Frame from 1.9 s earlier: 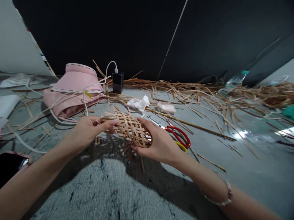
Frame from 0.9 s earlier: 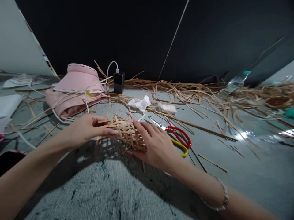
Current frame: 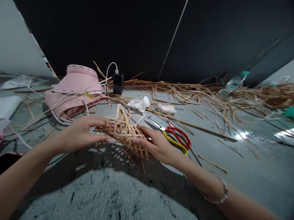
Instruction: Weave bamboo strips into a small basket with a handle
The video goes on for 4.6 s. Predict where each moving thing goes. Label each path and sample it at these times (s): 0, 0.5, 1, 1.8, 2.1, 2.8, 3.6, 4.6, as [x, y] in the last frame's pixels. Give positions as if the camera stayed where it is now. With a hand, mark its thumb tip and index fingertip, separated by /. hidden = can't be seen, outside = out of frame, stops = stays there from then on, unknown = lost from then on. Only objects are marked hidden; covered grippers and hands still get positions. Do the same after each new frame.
woven bamboo basket: [129, 134] [129, 134] [129, 134] [132, 135] [134, 136] [126, 119] [125, 122] [128, 118]
left hand: [114, 139]/[119, 134] [114, 135]/[115, 138] [114, 134]/[115, 138] [119, 137]/[123, 143] [112, 133]/[117, 134] [132, 139]/[125, 117] [132, 143]/[124, 122] [135, 139]/[134, 126]
right hand: [132, 138]/[131, 133] [138, 135]/[133, 124] [137, 144]/[133, 128] [138, 138]/[131, 132] [144, 127]/[135, 124] [140, 128]/[125, 128] [130, 133]/[123, 124] [131, 134]/[128, 124]

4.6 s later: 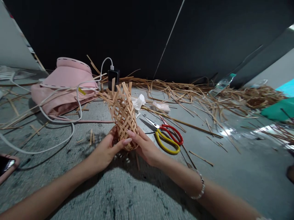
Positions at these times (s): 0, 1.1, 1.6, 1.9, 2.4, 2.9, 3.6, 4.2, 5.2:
woven bamboo basket: [124, 116] [127, 114] [125, 123] [122, 122] [115, 121] [118, 124] [122, 123] [122, 131] [117, 160]
thin bamboo strip: hidden hidden hidden hidden hidden hidden [164, 108] [186, 66] [154, 130]
left hand: [131, 137]/[130, 124] [131, 147]/[128, 126] [130, 153]/[121, 127] [133, 153]/[126, 131] [127, 147]/[116, 127] [128, 153]/[123, 129] [126, 154]/[122, 129] [116, 171]/[122, 131] [91, 213]/[120, 151]
right hand: [127, 132]/[124, 123] [135, 136]/[126, 126] [128, 138]/[121, 128] [126, 142]/[118, 131] [164, 121]/[165, 122] [167, 119]/[168, 121] [172, 117]/[170, 116] [222, 94]/[205, 101] [167, 130]/[171, 131]

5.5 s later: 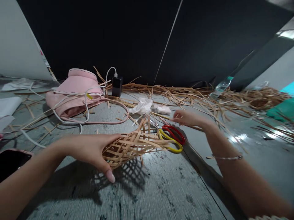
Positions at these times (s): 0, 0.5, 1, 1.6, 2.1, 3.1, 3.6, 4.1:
woven bamboo basket: [130, 146] [121, 141] [113, 141] stops
thin bamboo strip: [162, 126] [178, 130] [201, 136] [173, 162] [159, 162] [158, 133] stops
crumpled white tissue: [142, 107] [142, 107] [142, 107] [142, 107] [142, 107] [141, 104] [133, 107] [133, 107]
left hand: [113, 183]/[130, 136] [110, 162]/[118, 130] [169, 156]/[166, 143] [169, 158]/[171, 164] [164, 152]/[160, 151] [169, 167]/[172, 166] [165, 170]/[169, 172] [165, 174]/[170, 176]
right hand: [171, 121]/[173, 122] [191, 108]/[187, 108] [197, 103]/[193, 107] [160, 113]/[158, 114] [150, 143]/[153, 135] [144, 104]/[147, 108] [146, 98]/[148, 96] [146, 97]/[147, 94]

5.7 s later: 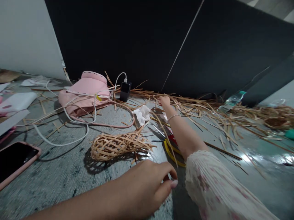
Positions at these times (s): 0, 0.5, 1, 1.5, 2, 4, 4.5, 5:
woven bamboo basket: [119, 146] [119, 146] [130, 144] [139, 126] [146, 130] [143, 173] [152, 121] [144, 171]
long curved bamboo strip: [158, 99] [161, 87] [148, 94] [193, 44] [145, 49] [136, 116] [152, 128] [152, 108]
left hand: [175, 184]/[180, 187] [161, 155]/[163, 159] [134, 171]/[136, 133] [145, 138]/[142, 114] [144, 143]/[145, 111] [169, 165]/[187, 133] unknown
right hand: [156, 95]/[158, 94] [160, 83]/[162, 82] [172, 128]/[166, 124] [197, 106]/[195, 103] [192, 106]/[190, 104] [183, 152]/[185, 153] [181, 151]/[180, 152] [184, 150]/[181, 134]

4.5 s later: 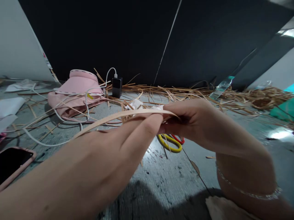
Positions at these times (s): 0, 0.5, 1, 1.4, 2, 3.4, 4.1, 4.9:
woven bamboo basket: [134, 110] [130, 155] [128, 142] [127, 141] [127, 142] [124, 147] [126, 148] [125, 149]
long curved bamboo strip: [126, 113] [123, 95] [118, 103] [118, 104] [115, 102] [118, 60] [97, 94] [100, 143]
right hand: [151, 130]/[153, 132] [153, 128]/[152, 116] [124, 127]/[145, 124] [124, 123]/[131, 123] [125, 122]/[133, 123] [155, 90]/[152, 101] [135, 120]/[138, 122] [132, 126]/[129, 125]

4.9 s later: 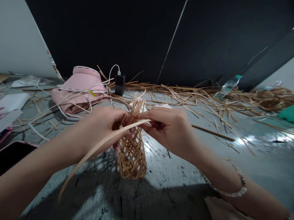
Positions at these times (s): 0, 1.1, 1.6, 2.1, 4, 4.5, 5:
woven bamboo basket: [132, 147] [133, 145] [132, 145] [132, 144] [126, 140] [125, 134] [126, 141]
long curved bamboo strip: [106, 139] [93, 167] [105, 178] [111, 185] hidden [137, 195] [130, 192]
right hand: [139, 123]/[135, 122] [138, 127]/[130, 119] [134, 128]/[129, 121] [135, 135]/[130, 130] unknown

